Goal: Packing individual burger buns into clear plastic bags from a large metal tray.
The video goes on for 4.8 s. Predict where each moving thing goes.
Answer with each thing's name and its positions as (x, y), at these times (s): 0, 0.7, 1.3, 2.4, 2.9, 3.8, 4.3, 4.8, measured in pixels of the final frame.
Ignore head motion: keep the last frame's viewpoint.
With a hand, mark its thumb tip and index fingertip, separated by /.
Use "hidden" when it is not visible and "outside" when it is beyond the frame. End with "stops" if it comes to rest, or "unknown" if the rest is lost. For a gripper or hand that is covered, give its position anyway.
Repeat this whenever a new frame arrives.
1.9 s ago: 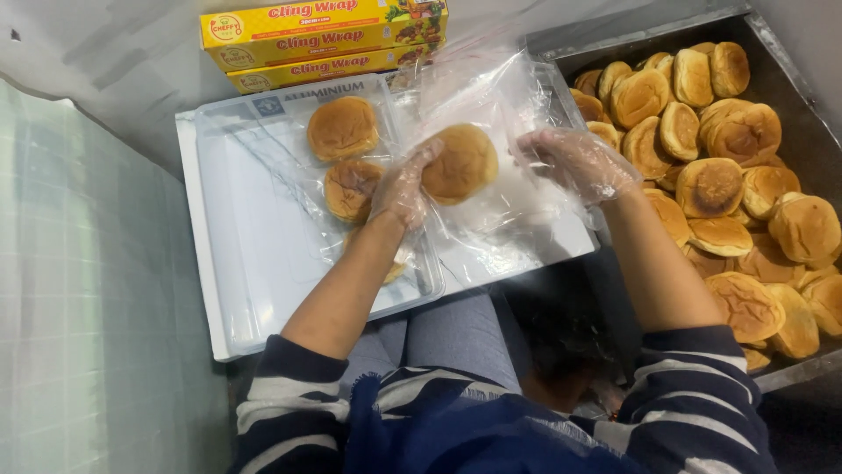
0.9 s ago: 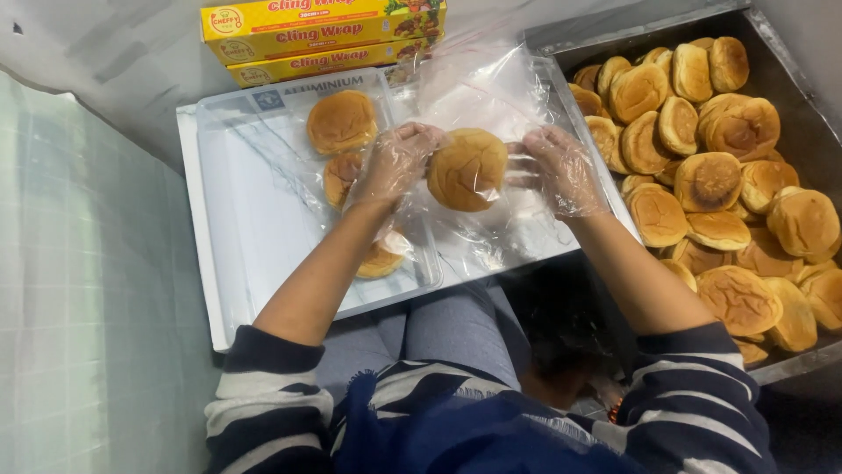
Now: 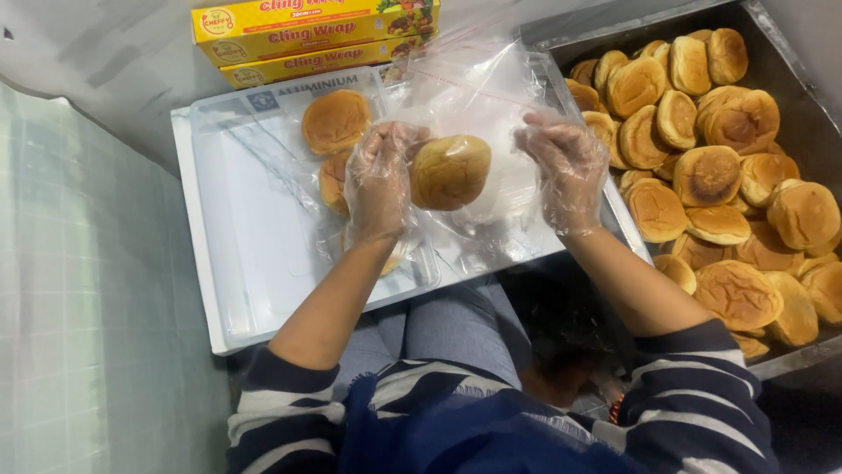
burger bun in clear plastic bag: (450, 172) (451, 163) (446, 174) (376, 240) stops
stack of clear plastic bags: (484, 134) (484, 134) (484, 134) (484, 134) (479, 126) (507, 150) (598, 167) (517, 131)
left hand: (406, 123)/(423, 133) (401, 132)/(400, 132) (384, 161)/(394, 158) (358, 198)/(340, 172) (485, 219)/(491, 176) (469, 135)/(462, 127) (461, 118)/(445, 135) (404, 96)/(448, 122)
right hand: (528, 134)/(541, 139) (517, 143)/(514, 130) (511, 145)/(502, 134) (541, 147)/(540, 142) (529, 138)/(536, 144) (571, 172)/(563, 152) (663, 176)/(667, 142) (597, 182)/(574, 142)

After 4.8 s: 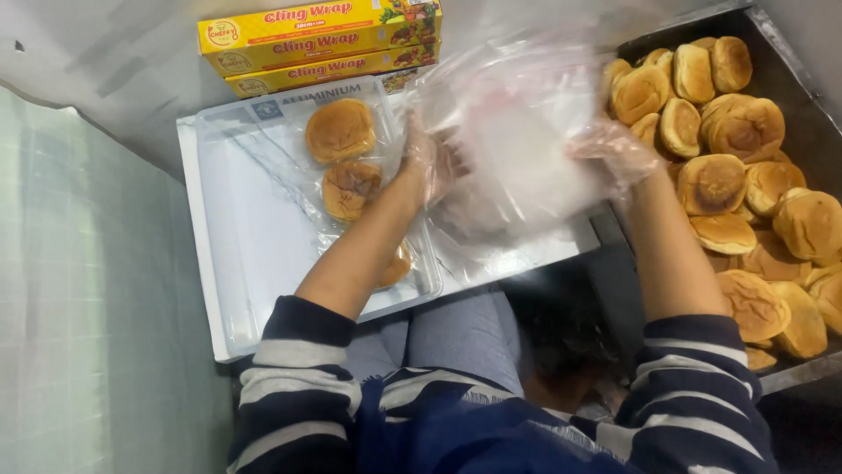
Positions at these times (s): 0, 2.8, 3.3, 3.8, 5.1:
stack of clear plastic bags: (520, 145) (603, 74) (600, 88) (495, 165) (556, 135)
left hand: (407, 108)/(451, 133) (440, 115)/(434, 124) (451, 133)/(455, 137) (467, 162)/(450, 170) (443, 163)/(454, 185)
right hand: (602, 193)/(577, 152) (668, 136)/(644, 101) (620, 109)/(631, 91) (527, 172)/(547, 149) (597, 138)/(589, 116)

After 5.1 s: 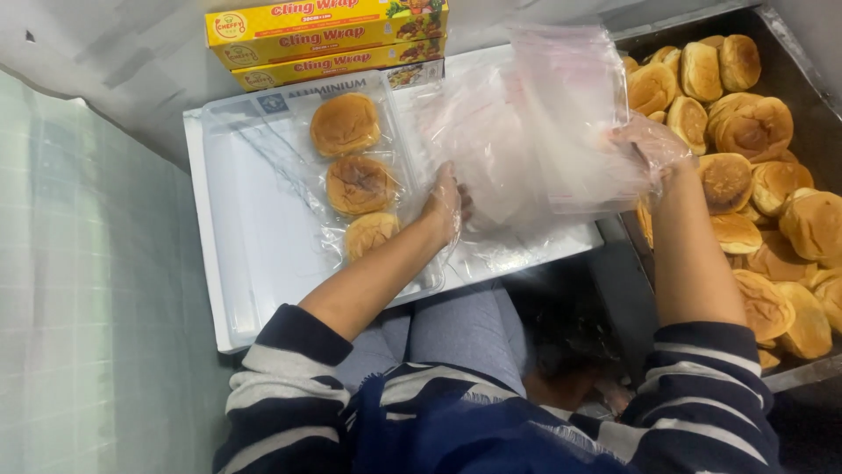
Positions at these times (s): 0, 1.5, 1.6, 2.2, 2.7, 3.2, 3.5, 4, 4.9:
stack of clear plastic bags: (559, 132) (500, 175) (501, 178) (497, 181) (487, 173) (480, 158) (490, 158) (490, 163) (498, 96)
left hand: (446, 159)/(457, 180) (456, 209)/(462, 204) (449, 232)/(458, 220) (462, 208)/(471, 205) (467, 185)/(462, 203) (448, 173)/(446, 205) (440, 173)/(443, 201) (478, 201)/(459, 205) (436, 96)/(448, 108)
right hand: (601, 136)/(593, 113) (530, 157)/(526, 148) (539, 111)/(536, 105) (543, 25)/(549, 31) (521, 165)/(515, 160) (540, 183)/(538, 153) (576, 148)/(582, 124) (529, 145)/(535, 125) (543, 107)/(545, 89)

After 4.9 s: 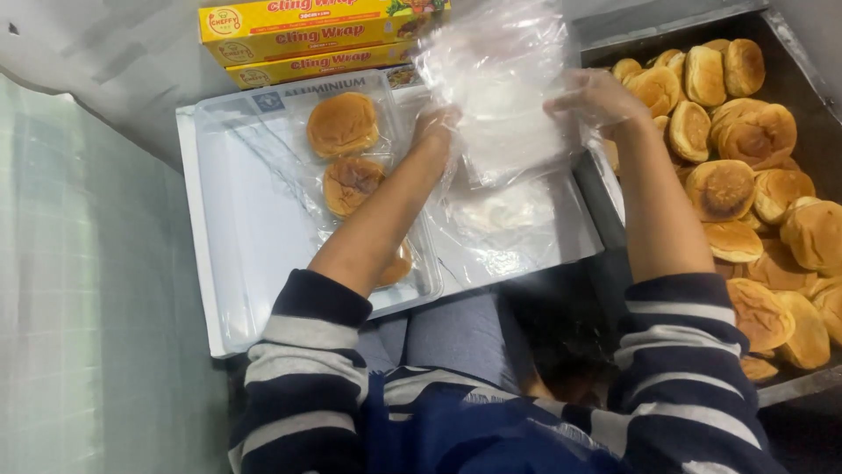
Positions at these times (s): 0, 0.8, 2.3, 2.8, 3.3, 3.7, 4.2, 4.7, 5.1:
stack of clear plastic bags: (503, 99) (496, 139) (504, 154) (556, 102) (542, 101) (495, 164) (494, 163) (500, 170) (489, 170)
left hand: (440, 97)/(451, 109) (464, 137)/(454, 140) (479, 169)/(466, 175) (469, 155)/(449, 168) (413, 124)/(432, 146) (456, 151)/(441, 169) (494, 193)/(457, 138) (429, 121)/(403, 88) (530, 253)/(536, 207)
right hand: (549, 111)/(551, 93) (542, 137)/(544, 112) (529, 143)/(551, 154) (606, 102)/(616, 105) (595, 101)/(598, 98) (531, 167)/(549, 126) (510, 40)/(516, 36) (548, 122)/(552, 120) (536, 125)/(536, 123)

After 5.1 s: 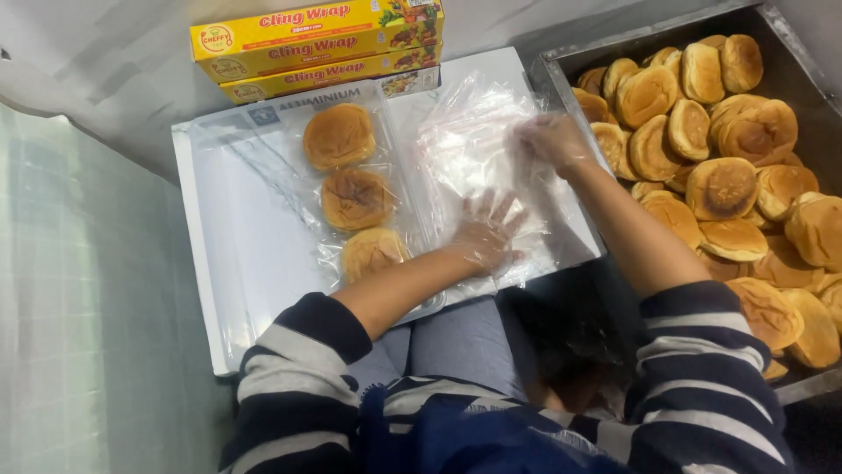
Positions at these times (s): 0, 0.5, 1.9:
left hand: (526, 254)/(529, 206) (514, 252)/(517, 197) (430, 136)/(431, 156)
right hand: (528, 124)/(527, 122) (509, 89)/(497, 93) (497, 187)/(500, 169)

